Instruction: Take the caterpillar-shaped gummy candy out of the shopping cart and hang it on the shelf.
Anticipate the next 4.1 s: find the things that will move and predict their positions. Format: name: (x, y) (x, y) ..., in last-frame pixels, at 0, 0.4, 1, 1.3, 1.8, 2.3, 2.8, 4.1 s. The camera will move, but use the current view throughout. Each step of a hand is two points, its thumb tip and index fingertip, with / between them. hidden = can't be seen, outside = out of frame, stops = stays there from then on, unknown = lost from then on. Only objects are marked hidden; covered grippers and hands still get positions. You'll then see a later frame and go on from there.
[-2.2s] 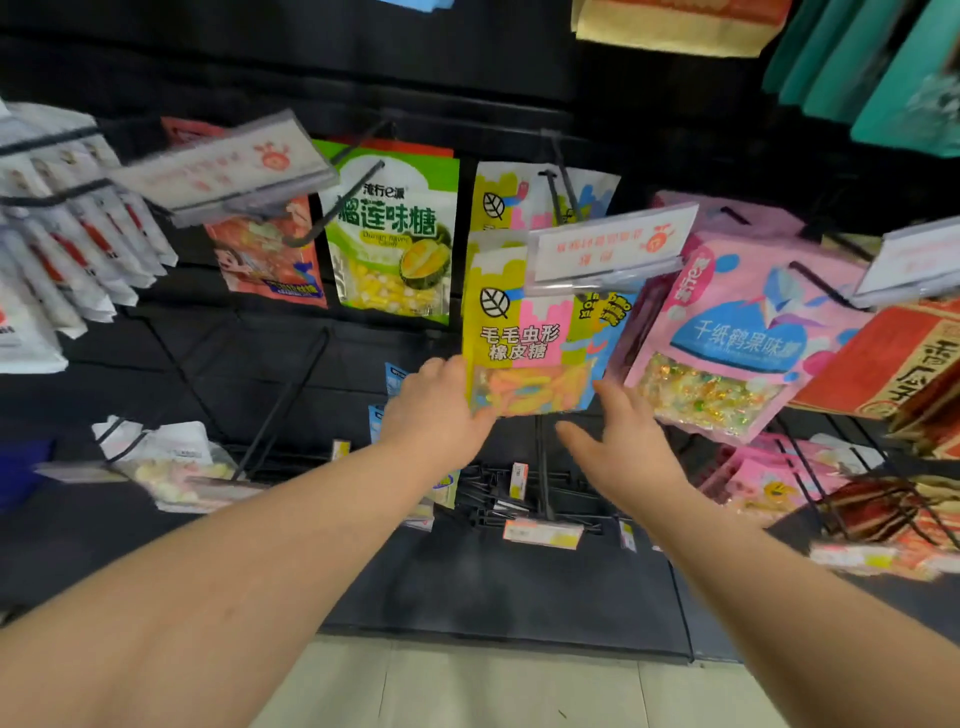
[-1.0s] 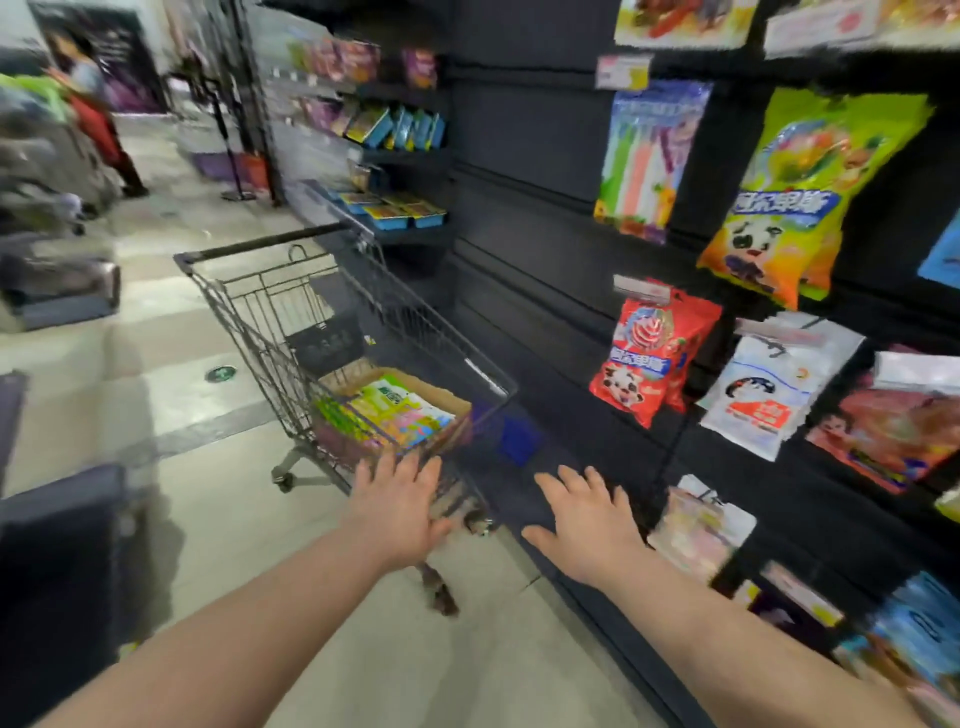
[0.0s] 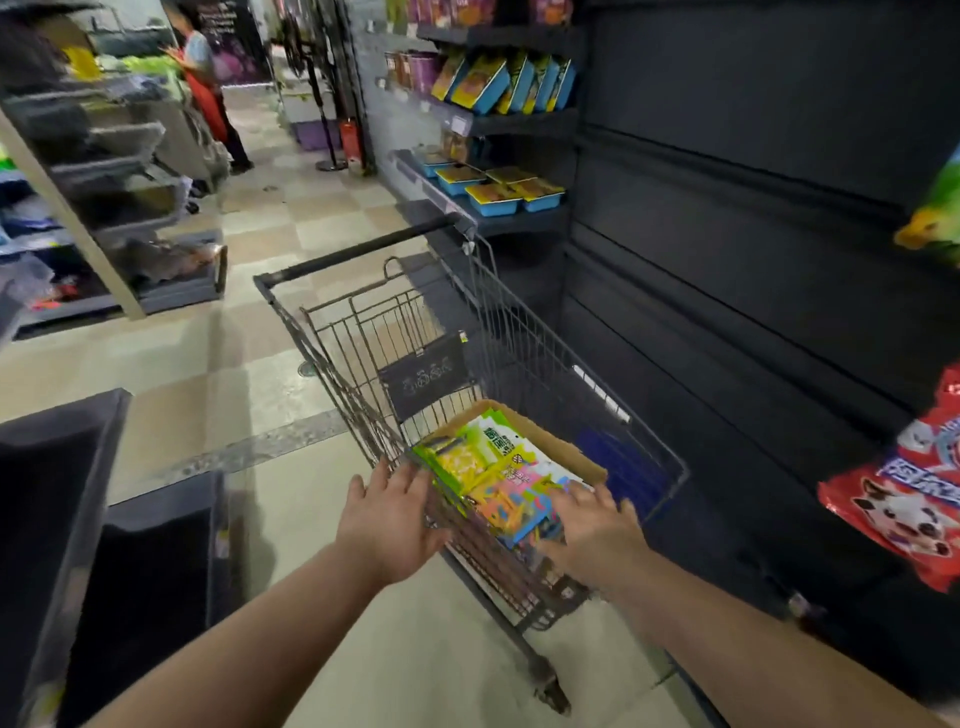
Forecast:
colorful caterpillar gummy bag: (521, 494) (521, 494) (521, 494) (521, 494) (514, 489) (513, 495) (502, 469) (757, 598)
colorful caterpillar gummy bag: hidden hidden hidden hidden (556, 513) (556, 519) (538, 493) outside
left hand: (449, 521)/(424, 457) (484, 465)/(469, 418) (492, 447)/(494, 420) (490, 459)/(498, 437) (500, 482)/(499, 473) (504, 482)/(498, 479) (487, 464)/(491, 464) (723, 558)/(746, 548)
right hand: (534, 533)/(547, 483) (566, 487)/(578, 450) (558, 484)/(579, 467) (534, 489)/(556, 481) (523, 513)/(553, 520) (532, 524)/(551, 519) (525, 497)/(528, 496) outside

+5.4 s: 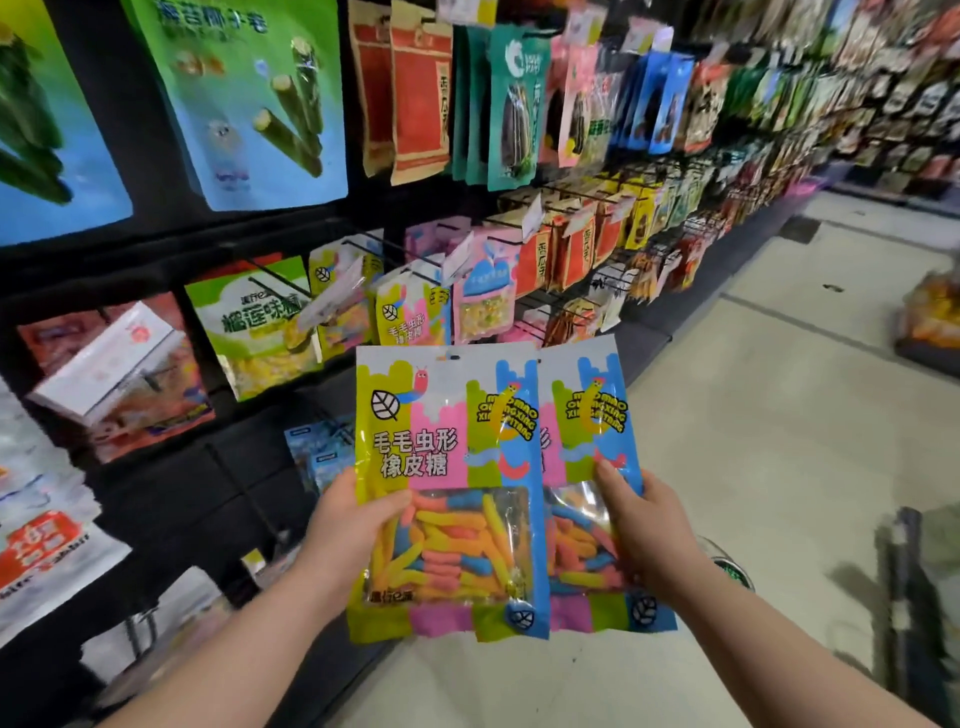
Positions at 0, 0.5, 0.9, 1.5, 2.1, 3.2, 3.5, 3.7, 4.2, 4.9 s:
colorful caterpillar gummy bag: (449, 492) (413, 437) (439, 419) (419, 413) (419, 407) (457, 401) (481, 366) (477, 354) (478, 349) (458, 344)
colorful caterpillar gummy bag: (585, 483) (536, 394) (539, 345) (522, 326) (514, 326) (484, 284) (484, 284) hidden hidden hidden
left hand: (406, 499)/(407, 474) (387, 445)/(378, 429) (423, 428)/(408, 418) (412, 428)/(392, 421) (408, 420)/(385, 418) (447, 423)/(430, 413) (466, 394)/(457, 379) (464, 377)/(453, 367) (465, 367)/(455, 356) (445, 361)/(435, 356)
right hand: (596, 456)/(582, 473) (553, 381)/(546, 402) (530, 343)/(527, 356) (504, 331)/(506, 345) (497, 331)/(496, 342) (480, 332)/(469, 356) (501, 343)/(498, 349) (498, 331)/(494, 337) (496, 326)/(489, 330) (474, 324)/(472, 332)

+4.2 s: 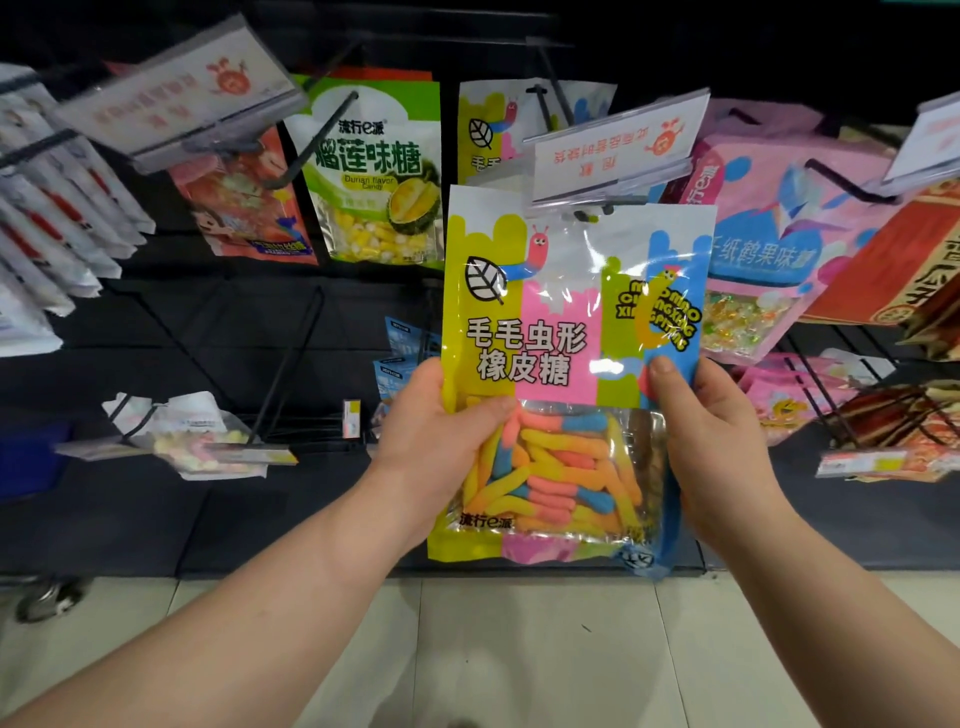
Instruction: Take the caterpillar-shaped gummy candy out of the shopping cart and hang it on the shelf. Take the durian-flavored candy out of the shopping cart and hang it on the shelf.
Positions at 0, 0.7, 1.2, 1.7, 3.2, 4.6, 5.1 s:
colorful caterpillar gummy bag: (567, 378) (564, 346) (543, 292) (539, 268) hidden hidden hidden
left hand: (512, 396)/(502, 366) (515, 359)/(502, 340) (511, 295)/(480, 286) (493, 307)/(444, 294) unknown
right hand: (649, 356)/(628, 356) (628, 325)/(614, 336) (608, 261)/(605, 288) (589, 307)/(618, 295) unknown

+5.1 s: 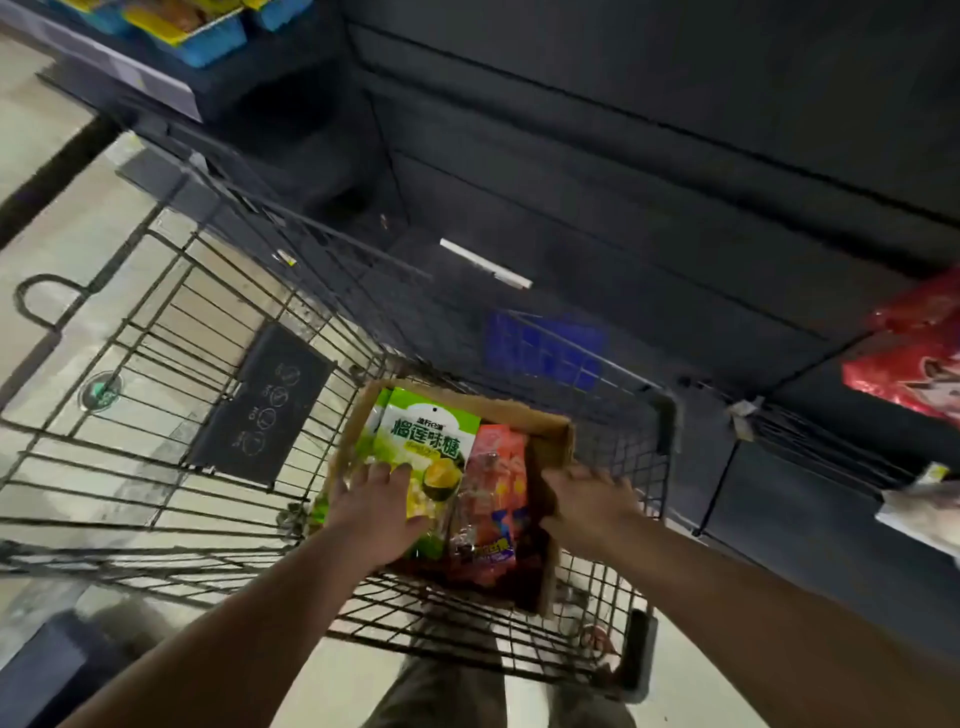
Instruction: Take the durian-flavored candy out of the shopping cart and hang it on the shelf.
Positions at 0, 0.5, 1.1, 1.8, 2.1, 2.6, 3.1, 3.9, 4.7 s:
green durian candy bag: (420, 462) (420, 462) (412, 464) (479, 489) (480, 487) (482, 482) (593, 482) hidden hidden
green durian candy bag: (365, 443) (365, 443) (365, 443) (404, 482) (403, 486) (395, 476) (474, 426) outside outside
left hand: (429, 511)/(406, 456) (382, 481)/(370, 445) (396, 465)/(384, 458) (393, 477)/(369, 457) (394, 481)/(389, 478) (380, 469)/(374, 462) (455, 421)/(446, 411) outside outside
right hand: (536, 515)/(540, 462) (443, 508)/(463, 479) (422, 494)/(445, 485) (496, 516)/(508, 523) (494, 505)/(505, 516) (495, 507)/(511, 503) (608, 519)/(628, 508) outside unknown

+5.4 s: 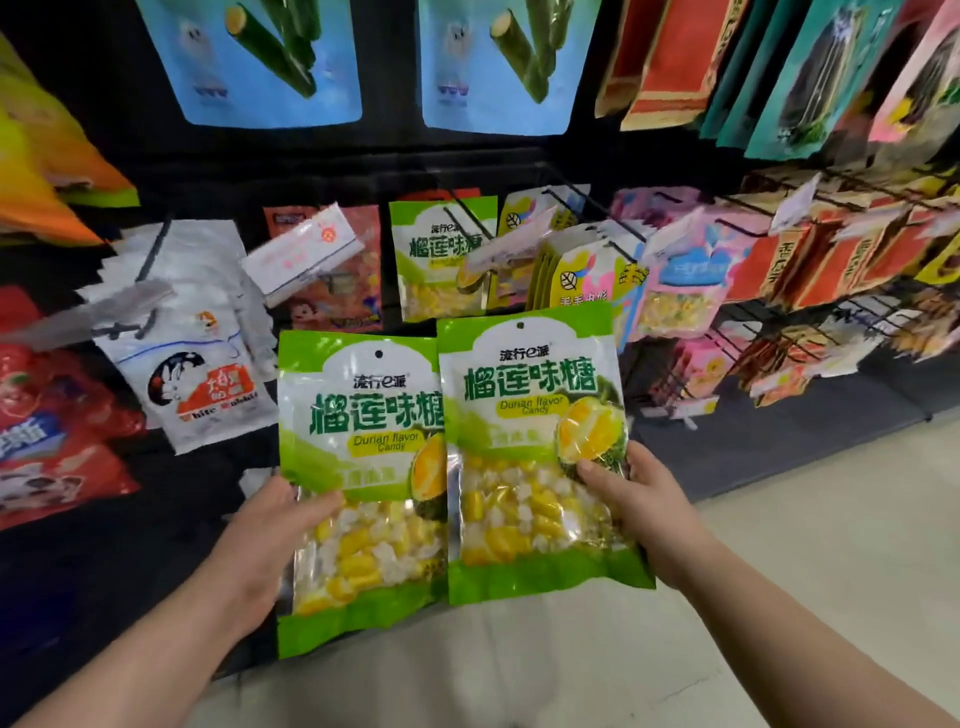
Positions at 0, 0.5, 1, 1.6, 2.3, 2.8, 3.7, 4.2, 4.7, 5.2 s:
green durian candy bag: (540, 453) (549, 397) (537, 372) (509, 351) (490, 311) (486, 241) stops
green durian candy bag: (363, 488) (401, 486) (393, 477) (360, 481) (425, 450) (524, 382) (518, 359) (503, 345) (475, 307) (463, 284)
left hand: (341, 497)/(343, 476) (387, 504)/(380, 486) (362, 507)/(358, 494) (329, 510)/(321, 501) (392, 492)/(395, 478) (485, 423)/(479, 414) (482, 394)/(469, 387) (474, 368)/(452, 373) (451, 332)/(427, 330) (452, 364)/(413, 328)
right hand: (575, 467)/(575, 448) (576, 417)/(569, 400) (568, 390)/(552, 379) (537, 365)/(531, 356) (509, 348)/(528, 341) (560, 386)/(550, 387) (552, 354)/(545, 361) (531, 338)/(529, 343) (503, 308)/(509, 317) (500, 355)/(510, 321)

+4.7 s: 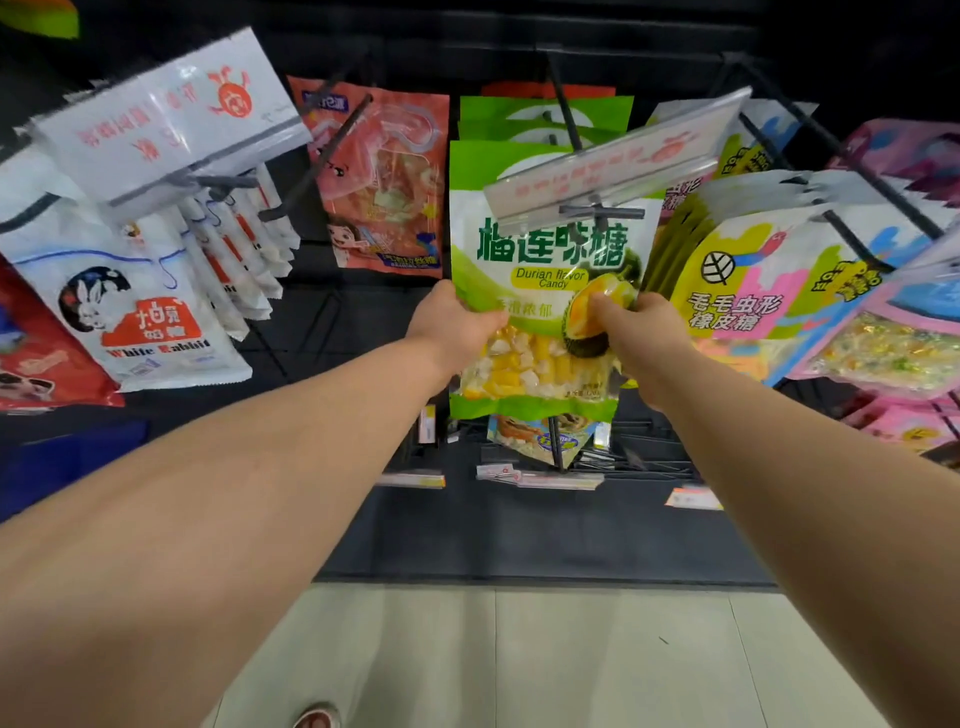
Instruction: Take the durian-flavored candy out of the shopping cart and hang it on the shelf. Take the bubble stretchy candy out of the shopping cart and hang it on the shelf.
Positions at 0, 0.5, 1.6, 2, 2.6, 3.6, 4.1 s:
green durian candy bag: (547, 281) (537, 240) hidden hidden hidden hidden hidden
left hand: (504, 309)/(475, 297) (487, 360)/(447, 292) unknown
right hand: (594, 289)/(602, 304) (564, 366)/(598, 314) outside unknown

